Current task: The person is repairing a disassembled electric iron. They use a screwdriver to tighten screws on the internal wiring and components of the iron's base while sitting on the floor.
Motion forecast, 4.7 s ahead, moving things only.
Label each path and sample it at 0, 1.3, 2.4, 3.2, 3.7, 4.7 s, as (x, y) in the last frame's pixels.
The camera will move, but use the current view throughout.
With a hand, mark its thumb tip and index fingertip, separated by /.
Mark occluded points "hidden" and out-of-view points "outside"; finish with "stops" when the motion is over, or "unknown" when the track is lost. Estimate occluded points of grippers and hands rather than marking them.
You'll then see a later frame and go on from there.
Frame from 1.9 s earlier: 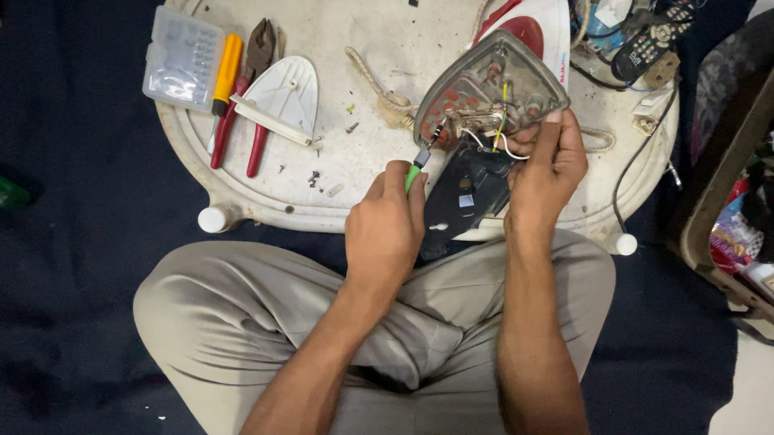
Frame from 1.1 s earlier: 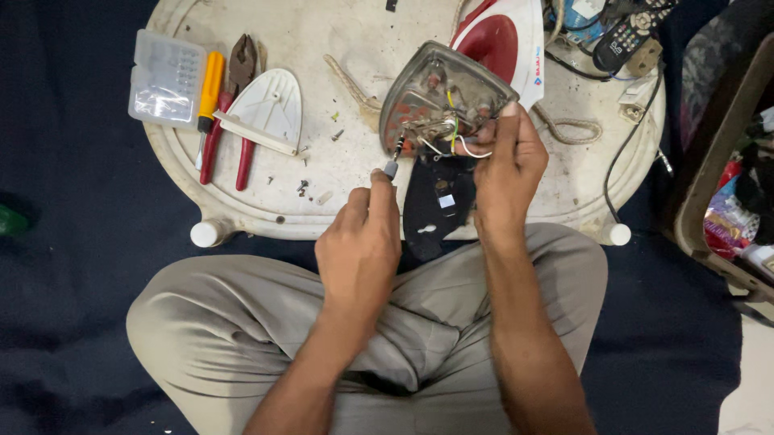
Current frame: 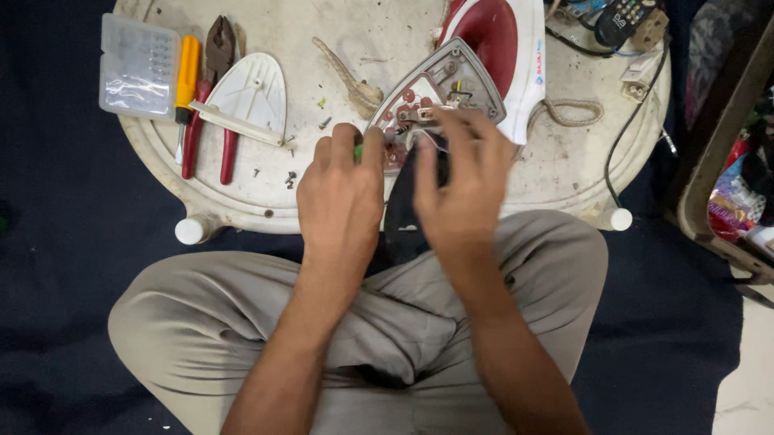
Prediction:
green-handled screwdriver: (363, 149) (361, 147) (385, 151) (405, 163) (414, 161) (401, 209)
black plastic iron cover: (406, 205) (428, 202) (434, 194) (441, 199) (453, 193) (410, 142)
left hand: (372, 162)/(372, 139) (357, 155)/(349, 139) (380, 168)/(372, 150) (408, 173)/(398, 154) (427, 176)/(408, 163) (406, 156)/(437, 178)
right hand: (425, 142)/(438, 106) (439, 162)/(468, 145) (486, 137)/(491, 120) (477, 144)/(481, 133) (488, 174)/(512, 150) (496, 131)/(510, 91)

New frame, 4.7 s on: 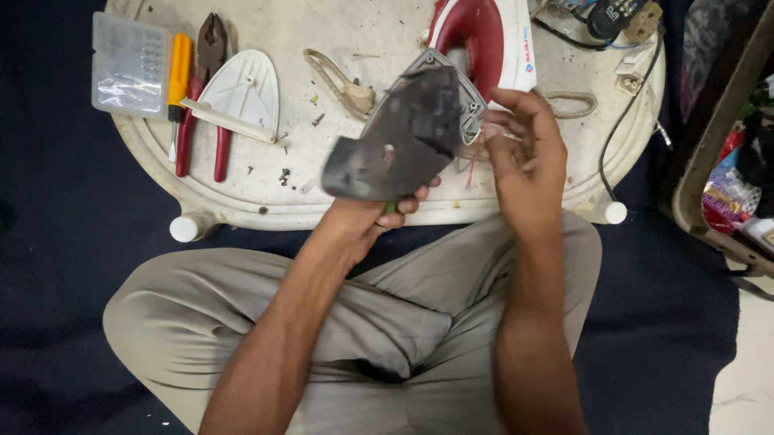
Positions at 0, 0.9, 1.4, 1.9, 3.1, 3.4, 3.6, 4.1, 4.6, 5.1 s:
green-handled screwdriver: (391, 207) (409, 175) (439, 180) (385, 171) (326, 147) (331, 147) (328, 131) (319, 168) stops
metal iron soleplate: (435, 103) (435, 103) (435, 103) (435, 103) (393, 122) (397, 122) (396, 119) (384, 117) stops
black plastic iron cover: (399, 139) (430, 177) (467, 213) (474, 209) (426, 207) stops
left hand: (396, 153)/(427, 176) (419, 185)/(407, 175) (445, 194)/(427, 194) (385, 187)/(375, 167) (341, 161)/(316, 154) (344, 164)/(324, 158) (347, 164)/(326, 134) (450, 141)/(452, 124) (430, 137)/(438, 124) (440, 138)/(440, 117)
right hand: (485, 128)/(498, 88) (487, 120)/(482, 106) (463, 139)/(468, 114) (486, 164)/(488, 118) (463, 146)/(504, 100) (462, 141)/(505, 96) (468, 142)/(492, 104) (460, 149)/(473, 125) (480, 146)/(476, 121) (469, 152)/(477, 122)

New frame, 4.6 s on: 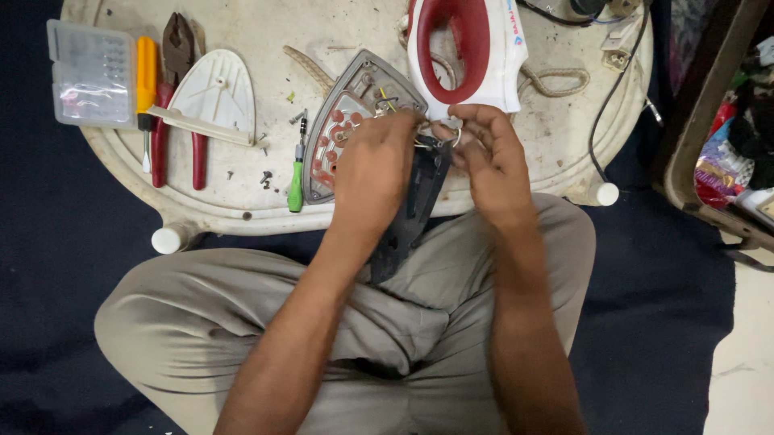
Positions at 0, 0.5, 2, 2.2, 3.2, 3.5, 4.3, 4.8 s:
metal iron soleplate: (354, 118) (354, 118) (354, 118) (354, 118) (354, 118) (366, 115) (375, 99) (379, 80)
black plastic iron cover: (414, 205) (412, 208) (399, 208) (392, 211) (392, 214) (388, 209) (391, 200) (402, 183)
left hand: (409, 132)/(417, 118) (420, 132)/(418, 110) (389, 128)/(384, 120) (393, 128)/(390, 118) (398, 127)/(394, 119) (344, 118)/(328, 83) (372, 125)/(366, 104) (382, 125)/(371, 109)
right hand: (463, 137)/(457, 111) (451, 145)/(457, 114) (412, 120)/(416, 109) (408, 126)/(409, 114) (409, 129)/(410, 115) (414, 129)/(422, 117) (422, 111)/(416, 108) (436, 117)/(437, 104)

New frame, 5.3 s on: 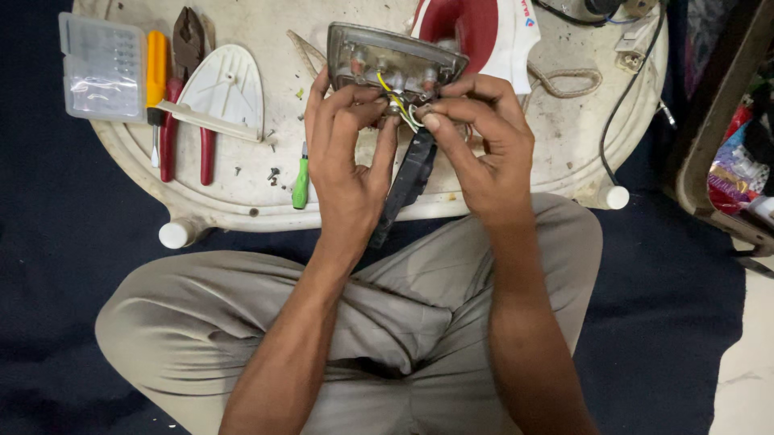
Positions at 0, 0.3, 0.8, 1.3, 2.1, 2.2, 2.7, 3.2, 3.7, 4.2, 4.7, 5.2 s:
metal iron soleplate: (392, 74) (396, 75) (400, 78) (405, 84) (393, 74) (383, 71) (362, 67) (338, 58) (336, 60) (332, 58) (344, 59) (355, 64)
black plastic iron cover: (409, 181) (410, 185) (411, 185) (411, 183) (406, 176) (402, 174) (396, 170) (385, 164) (384, 162) (383, 158) (387, 166) (393, 168)
red and white iron body: (481, 42) (481, 42) (481, 42) (481, 42) (481, 42) (481, 42) (481, 42) (472, 63) (465, 61) (465, 61) (490, 40) (493, 40)
left hand: (392, 121)/(379, 108) (396, 123)/(382, 113) (396, 126)/(386, 116) (400, 129)/(390, 120) (391, 122)/(376, 112) (384, 117)/(371, 109) (374, 110)/(360, 104) (361, 102)/(338, 96) (358, 100)/(336, 99) (355, 102)/(333, 99) (363, 102)/(344, 93) (368, 112)/(347, 96)
right hand: (430, 119)/(431, 104) (429, 124)/(431, 112) (431, 124)/(433, 121) (440, 126)/(439, 123) (474, 125)/(480, 99) (481, 126)/(477, 109) (452, 138)/(458, 119) (528, 104)/(551, 88) (470, 139)/(482, 135) (420, 138)/(414, 143) (491, 99)/(490, 101) (508, 99)/(506, 99)

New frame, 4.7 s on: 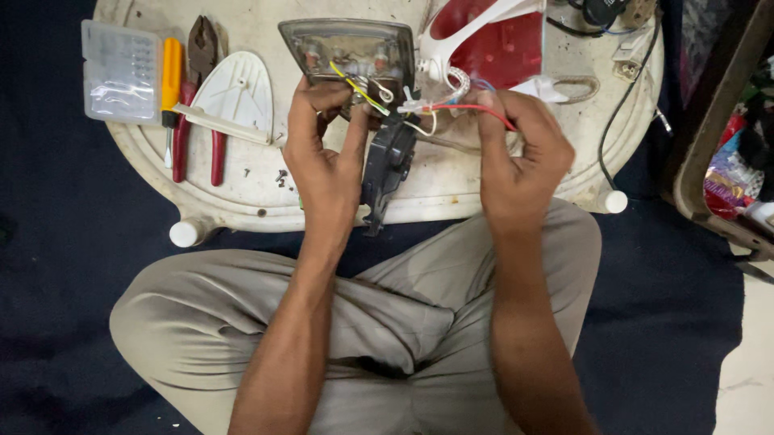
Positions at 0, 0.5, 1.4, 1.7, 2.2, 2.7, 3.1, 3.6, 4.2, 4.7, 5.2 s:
metal iron soleplate: (347, 64) (357, 69) (361, 73) (381, 73) (379, 75) (383, 73) (387, 74) (393, 78) (397, 73) (400, 70) (407, 67)
black plastic iron cover: (386, 167) (392, 169) (388, 175) (390, 186) stops
left hand: (364, 105)/(346, 96) (369, 115)/(348, 99) (383, 110)/(378, 89) (390, 119)/(384, 95) (350, 107)/(350, 86) (345, 110)/(340, 93) (344, 102)/(337, 87) (349, 104)/(347, 77) (360, 102)/(355, 82) (362, 104)/(345, 76) (370, 93)/(327, 36)
right hand: (487, 103)/(486, 105) (503, 104)/(502, 104) (464, 121)/(469, 87) (414, 129)/(419, 115) (434, 118)/(442, 103) (425, 120)/(433, 105) (413, 124)/(418, 112) (418, 121)/(423, 107) (422, 119)/(426, 105) (424, 120)/(431, 106) (427, 118)/(434, 106)

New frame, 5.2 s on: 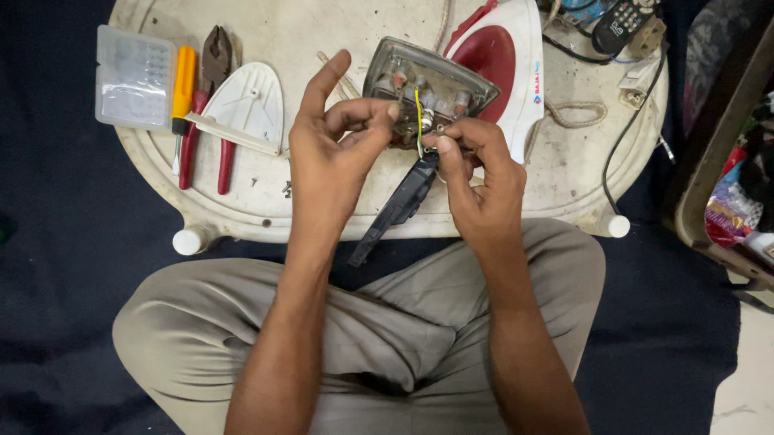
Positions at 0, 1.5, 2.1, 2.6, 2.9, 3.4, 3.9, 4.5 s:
metal iron soleplate: (427, 91) (442, 114) (447, 123) stops
black plastic iron cover: (400, 204) (405, 222) stops
left hand: (390, 115)/(348, 58) (412, 154)/(381, 103) (418, 161)/(386, 113) (421, 169)/(390, 121) (421, 167)/(390, 123) (419, 166)/(388, 125) (417, 170)/(382, 128) (415, 166)/(386, 121)
right hand: (444, 141)/(451, 129) (430, 150)/(434, 129) (432, 163)/(439, 145) (439, 165)/(442, 154) (440, 164)/(443, 158) (439, 167)/(443, 153) stops

